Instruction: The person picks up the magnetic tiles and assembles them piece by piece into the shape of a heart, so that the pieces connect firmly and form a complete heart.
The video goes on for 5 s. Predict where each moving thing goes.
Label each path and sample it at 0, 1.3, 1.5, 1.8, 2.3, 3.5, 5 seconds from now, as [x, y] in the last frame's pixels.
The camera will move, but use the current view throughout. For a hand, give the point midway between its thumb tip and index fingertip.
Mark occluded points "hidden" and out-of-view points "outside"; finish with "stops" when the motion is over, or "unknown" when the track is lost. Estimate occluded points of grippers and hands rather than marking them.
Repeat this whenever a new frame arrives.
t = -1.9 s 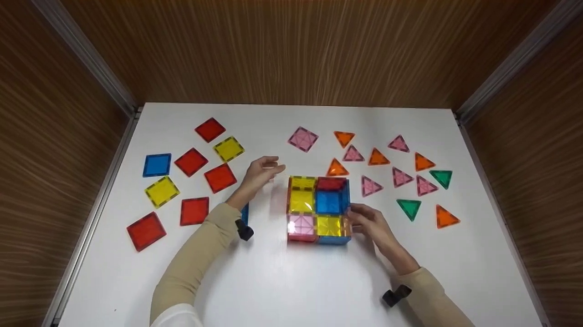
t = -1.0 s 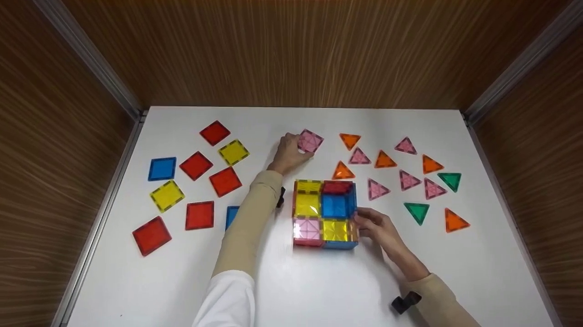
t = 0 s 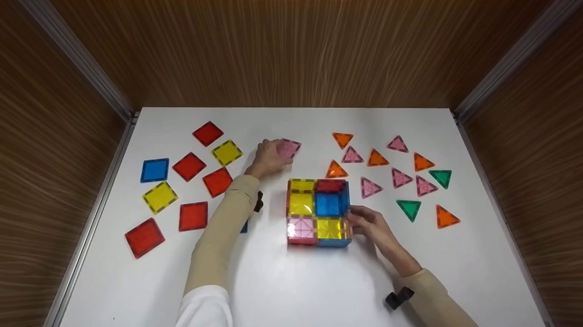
multicolored magnetic tile box: [319, 213] [319, 213] [319, 213] [317, 211] [313, 207] [311, 200] [310, 201]
pink square tile: [287, 149] [275, 223] [284, 225] [286, 226] hidden hidden hidden
left hand: [292, 150] [278, 221] [286, 225] [291, 222] [289, 208] [288, 189] [245, 220]
right hand: [352, 208] [353, 207] [353, 207] [352, 207] [347, 202] [343, 189] [344, 193]

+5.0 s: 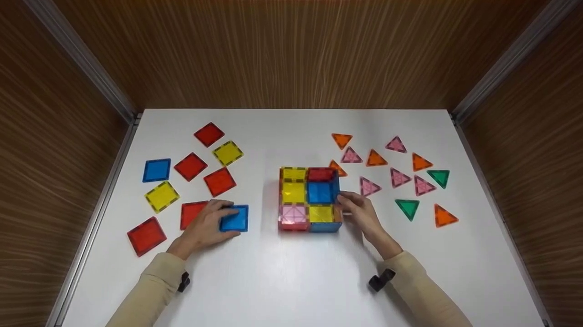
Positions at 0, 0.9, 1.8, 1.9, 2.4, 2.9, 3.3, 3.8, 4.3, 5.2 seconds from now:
blue square tile: [234, 218] [278, 180] [292, 180] stops
red square tile: [220, 182] [220, 182] [220, 182] [220, 182] [220, 182] [220, 182] [220, 181] [220, 181] [237, 174] [319, 179]
left hand: [245, 219] [289, 182] [305, 183] [304, 183] [304, 182] [253, 176] [227, 182] [225, 183] [244, 178] [322, 181]

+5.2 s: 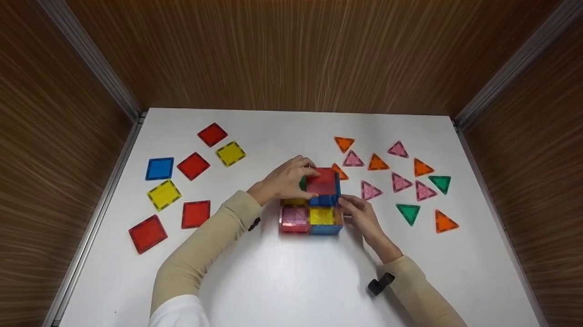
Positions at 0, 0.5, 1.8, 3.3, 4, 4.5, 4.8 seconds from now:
red square tile: [196, 214] [196, 214] [196, 214] [235, 202] [288, 211] [296, 210] [291, 206]
left hand: [324, 184] [327, 186] [230, 200] [247, 203] [301, 211] [310, 212] [305, 208]

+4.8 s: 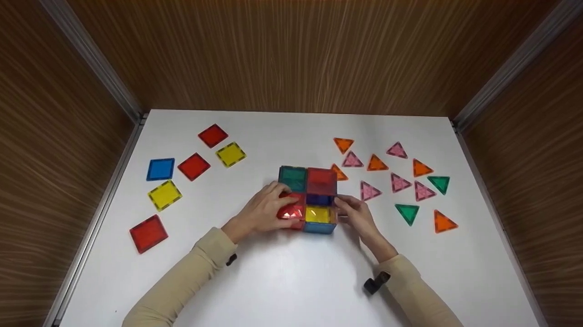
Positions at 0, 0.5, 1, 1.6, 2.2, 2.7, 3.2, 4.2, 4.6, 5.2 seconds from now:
red square tile: [148, 233] [148, 233] [148, 233] [150, 233] [155, 234] [189, 227] [206, 214] [201, 202] [209, 191] [263, 190]
left hand: [304, 208] [281, 203] [201, 212] [157, 232] [161, 232] [195, 223] [212, 212] [206, 201] [214, 190] [272, 190]

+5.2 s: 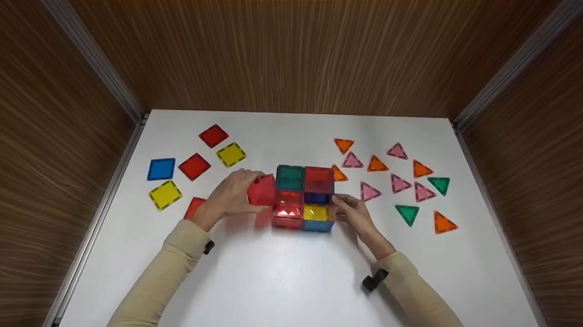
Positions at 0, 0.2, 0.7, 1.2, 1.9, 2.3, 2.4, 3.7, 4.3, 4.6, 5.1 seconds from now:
multicolored magnetic tile box: [304, 198] [304, 198] [304, 198] [303, 198] [304, 198] [304, 198] [304, 199] [297, 169] [297, 147] stops
blue square tile: [291, 177] [291, 177] [291, 177] [291, 177] [291, 177] [291, 177] [291, 177] [282, 151] [283, 130] stops
red square tile: [319, 180] [319, 180] [319, 180] [319, 180] [319, 180] [319, 180] [319, 180] [310, 151] [308, 130] stops
red square tile: [289, 204] [289, 204] [289, 204] [289, 204] [289, 204] [289, 204] [289, 204] [282, 174] [283, 151] [283, 147] [284, 146]
red square tile: [262, 191] [283, 195] [316, 207] [319, 207] [318, 207] [317, 207] [317, 207] [311, 175] [309, 151] [309, 148] [310, 146]
left hand: [272, 190] [292, 194] [326, 205] [327, 206] [327, 206] [317, 205] [309, 204] [283, 176] [284, 151] [284, 147] [283, 146]
right hand: [337, 195] [337, 195] [337, 195] [337, 195] [337, 196] [338, 197] [339, 199] [322, 178] [320, 154] [320, 150] [320, 149]

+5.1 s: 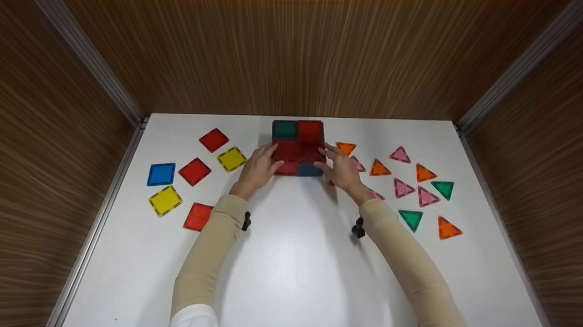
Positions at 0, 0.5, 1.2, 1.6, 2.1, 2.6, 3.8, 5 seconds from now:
orange triangle tile: [332, 183] [338, 178] [324, 195] [301, 209] [301, 210] [300, 212] [293, 219] [292, 215]
pink triangle tile: [375, 194] [375, 194] [375, 194] [375, 194] [375, 194] [369, 198] [306, 215] [302, 209]
pink triangle tile: [356, 164] [356, 164] [356, 164] [356, 164] [356, 164] [356, 164] [356, 164] [343, 187]
left hand: [285, 151] [278, 188] [278, 208] [298, 205] [305, 205] [304, 205] stops
right hand: [322, 153] [345, 178] [332, 196] [309, 211] [340, 203] [370, 201] [327, 195] [340, 185]

